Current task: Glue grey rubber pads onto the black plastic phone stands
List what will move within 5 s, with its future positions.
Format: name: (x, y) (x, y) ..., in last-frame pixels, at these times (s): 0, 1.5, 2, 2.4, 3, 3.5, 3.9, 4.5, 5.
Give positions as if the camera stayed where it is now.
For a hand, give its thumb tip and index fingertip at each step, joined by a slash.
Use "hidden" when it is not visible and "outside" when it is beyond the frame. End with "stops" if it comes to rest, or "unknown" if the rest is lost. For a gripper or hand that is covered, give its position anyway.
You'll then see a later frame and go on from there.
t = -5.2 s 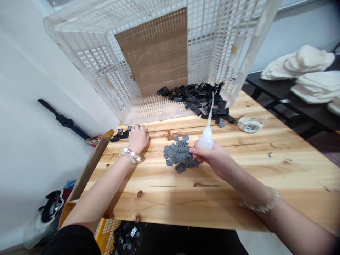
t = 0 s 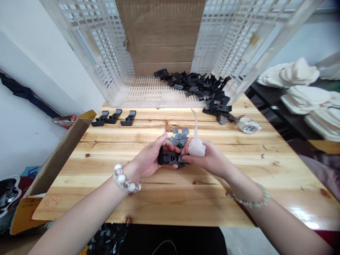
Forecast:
white glue bottle with long nozzle: (197, 147) (203, 137) (204, 138) (200, 139) (199, 139) (196, 142) (206, 130) (235, 119) (242, 123)
black plastic phone stand: (170, 157) (174, 144) (171, 149) (170, 148) (177, 148) (176, 148) (172, 144) (173, 150) (179, 167)
grey rubber pad: (181, 159) (182, 149) (182, 151) (181, 151) (179, 151) (175, 144) (171, 140) (173, 142) (182, 157)
left hand: (169, 133)/(174, 148) (182, 151)/(181, 141) (182, 152)/(182, 149) (179, 149)/(180, 145) (178, 155)/(185, 137) (182, 150)/(187, 141) (180, 144)/(182, 143) (179, 147)/(185, 148) (189, 164)/(193, 166)
right hand: (182, 159)/(186, 154) (187, 149)/(189, 141) (186, 149)/(187, 144) (184, 151)/(185, 146) (183, 147)/(188, 146) (178, 151)/(184, 150) (201, 127)/(202, 131) (235, 112)/(239, 124) (231, 122)/(236, 124)

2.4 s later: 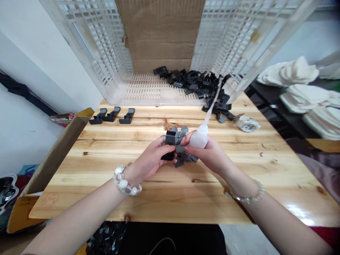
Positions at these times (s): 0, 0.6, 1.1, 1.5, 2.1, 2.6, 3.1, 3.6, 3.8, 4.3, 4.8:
white glue bottle with long nozzle: (199, 137) (198, 137) (196, 140) (206, 128) (235, 116) (242, 121) (241, 123) (239, 124) (241, 125) (239, 128) (236, 135)
black plastic phone stand: (169, 146) (176, 146) (175, 146) (171, 142) (172, 148) (178, 165) (178, 165) (178, 167) stops
grey rubber pad: (180, 149) (179, 149) (174, 142) (170, 138) (172, 140) (181, 155) (183, 155) (182, 157) (182, 156) (182, 158) (182, 159)
left hand: (178, 147)/(179, 143) (177, 153)/(184, 135) (181, 148)/(186, 139) (179, 142)/(181, 141) (178, 145)/(184, 146) (188, 162)/(192, 164) (188, 164)/(192, 164) (189, 166)/(193, 164) (189, 165)/(192, 164) (189, 166)/(191, 165) (189, 168)/(189, 167)
right hand: (183, 149)/(184, 144) (182, 145)/(187, 144) (177, 149)/(183, 148) (201, 125)/(201, 129) (235, 110)/(239, 122) (231, 120)/(236, 122) (228, 123)/(233, 123) (225, 124)/(230, 124) (228, 123)/(233, 123) (221, 127)/(228, 125) (218, 135)/(225, 130)

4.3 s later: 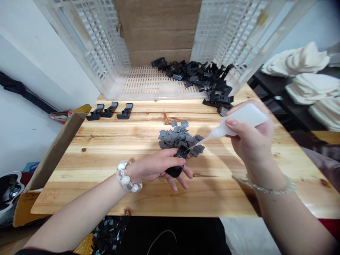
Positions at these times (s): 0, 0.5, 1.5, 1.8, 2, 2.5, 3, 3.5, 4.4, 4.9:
white glue bottle with long nozzle: (242, 120) (239, 127) (237, 157) (266, 125) (250, 107) (205, 131) (209, 131) (201, 136) (198, 140) (203, 130)
black plastic phone stand: (177, 162) (177, 163) (176, 163) (176, 160) (174, 151) (177, 142) (181, 146) (181, 150) (181, 152) (184, 149)
grey rubber pad: (182, 152) (181, 154) (181, 153) (181, 151) (178, 143) (178, 135) (182, 137) hidden hidden hidden
left hand: (189, 161)/(191, 160) (188, 162)/(189, 162) (187, 162)/(188, 162) (187, 159)/(189, 161) (182, 151)/(187, 150) (183, 145)/(190, 142) (183, 148)/(189, 145) (185, 151)/(192, 148) (184, 152)/(191, 151) (185, 152)/(194, 149)
right hand: (223, 119)/(231, 117) (219, 127)/(227, 122) (208, 154)/(217, 151) (244, 122)/(256, 118) (248, 106)/(256, 102) (186, 139)/(191, 137) (188, 135)/(194, 133) (186, 139)/(189, 138) (185, 140)/(189, 140) (185, 140)/(193, 134)

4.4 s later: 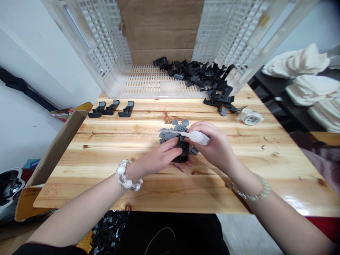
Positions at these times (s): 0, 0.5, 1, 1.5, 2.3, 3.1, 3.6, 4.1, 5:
white glue bottle with long nozzle: (198, 137) (204, 128) (203, 129) (203, 129) (210, 120) (207, 122) (224, 117) (247, 111) (205, 129)
black plastic phone stand: (182, 149) (184, 147) (185, 148) (185, 148) (160, 129) (144, 129) (137, 129) stops
black plastic phone stand: hidden hidden hidden hidden hidden hidden hidden (223, 97) (177, 136)
grey rubber pad: hidden hidden hidden hidden (161, 121) (149, 121) (143, 122) stops
grey rubber pad: hidden hidden hidden hidden hidden hidden hidden (227, 107) (187, 132)
left hand: (184, 149)/(192, 149) (186, 150)/(194, 146) (186, 151)/(196, 147) (185, 151)/(196, 148) (160, 126)/(166, 133) (149, 120)/(153, 114) unknown
right hand: (186, 137)/(189, 138) (185, 138)/(194, 132) (185, 141)/(193, 134) (186, 141)/(193, 134) (194, 126)/(200, 125) (193, 131)/(199, 126) unknown

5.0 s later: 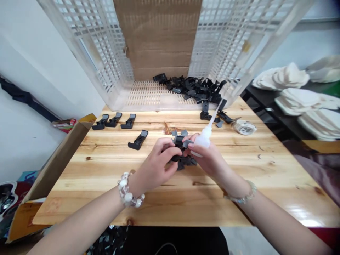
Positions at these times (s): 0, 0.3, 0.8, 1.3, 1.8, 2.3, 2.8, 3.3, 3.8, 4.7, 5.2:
white glue bottle with long nozzle: (202, 142) (202, 141) (201, 146) (200, 150) (203, 147) (202, 149) (196, 149) (202, 139) (207, 139) (197, 146) (194, 149)
black plastic phone stand: (177, 148) (176, 152) (171, 163) (170, 155) (171, 155) (169, 153) (170, 153) (171, 151) (174, 152) (180, 153) (177, 154)
grey rubber pad: (186, 144) (186, 143) (183, 150) (184, 158) (185, 157) (181, 156) (183, 149) (184, 142) (188, 146) hidden hidden
left hand: (173, 159)/(182, 155) (180, 158)/(180, 143) (177, 154)/(183, 145) (183, 159)/(178, 144) (176, 164)/(180, 144) (180, 158)/(178, 142) (178, 157)/(177, 142) (181, 156)/(180, 144) (181, 154)/(183, 143) (187, 160)/(186, 150) (184, 154)/(184, 147)
right hand: (189, 145)/(191, 144) (188, 144)/(192, 143) (184, 153)/(188, 151) (183, 158)/(187, 153) (186, 158)/(191, 152) (185, 157)/(189, 151) (179, 160)/(186, 152) (186, 145)/(191, 139) (192, 145)/(193, 143) (182, 152)/(185, 154) (179, 152)/(184, 153)

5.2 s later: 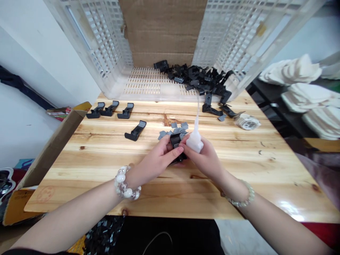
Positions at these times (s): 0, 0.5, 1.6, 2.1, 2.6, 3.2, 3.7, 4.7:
white glue bottle with long nozzle: (194, 142) (205, 130) (240, 117) (239, 119) (238, 120) (235, 121) (238, 121) (236, 126)
black plastic phone stand: (176, 147) (174, 146) (173, 156) (172, 157) (172, 156) stops
grey rubber pad: hidden (174, 139) (177, 145) (176, 145) (176, 145) (177, 145) (174, 145) (174, 143)
left hand: (184, 146)/(184, 140) (181, 144)/(182, 141) (183, 150)/(180, 154) (183, 151)/(181, 156) (182, 152)/(181, 157) (182, 151)/(180, 157) (180, 152)/(179, 156) (179, 149)/(179, 153)
right hand: (179, 144)/(184, 146) (208, 119)/(206, 126) (230, 115)/(240, 120) (230, 118)/(237, 119) (229, 118)/(235, 121) (225, 120)/(233, 122) (226, 120)/(236, 121) (221, 126)/(232, 123)

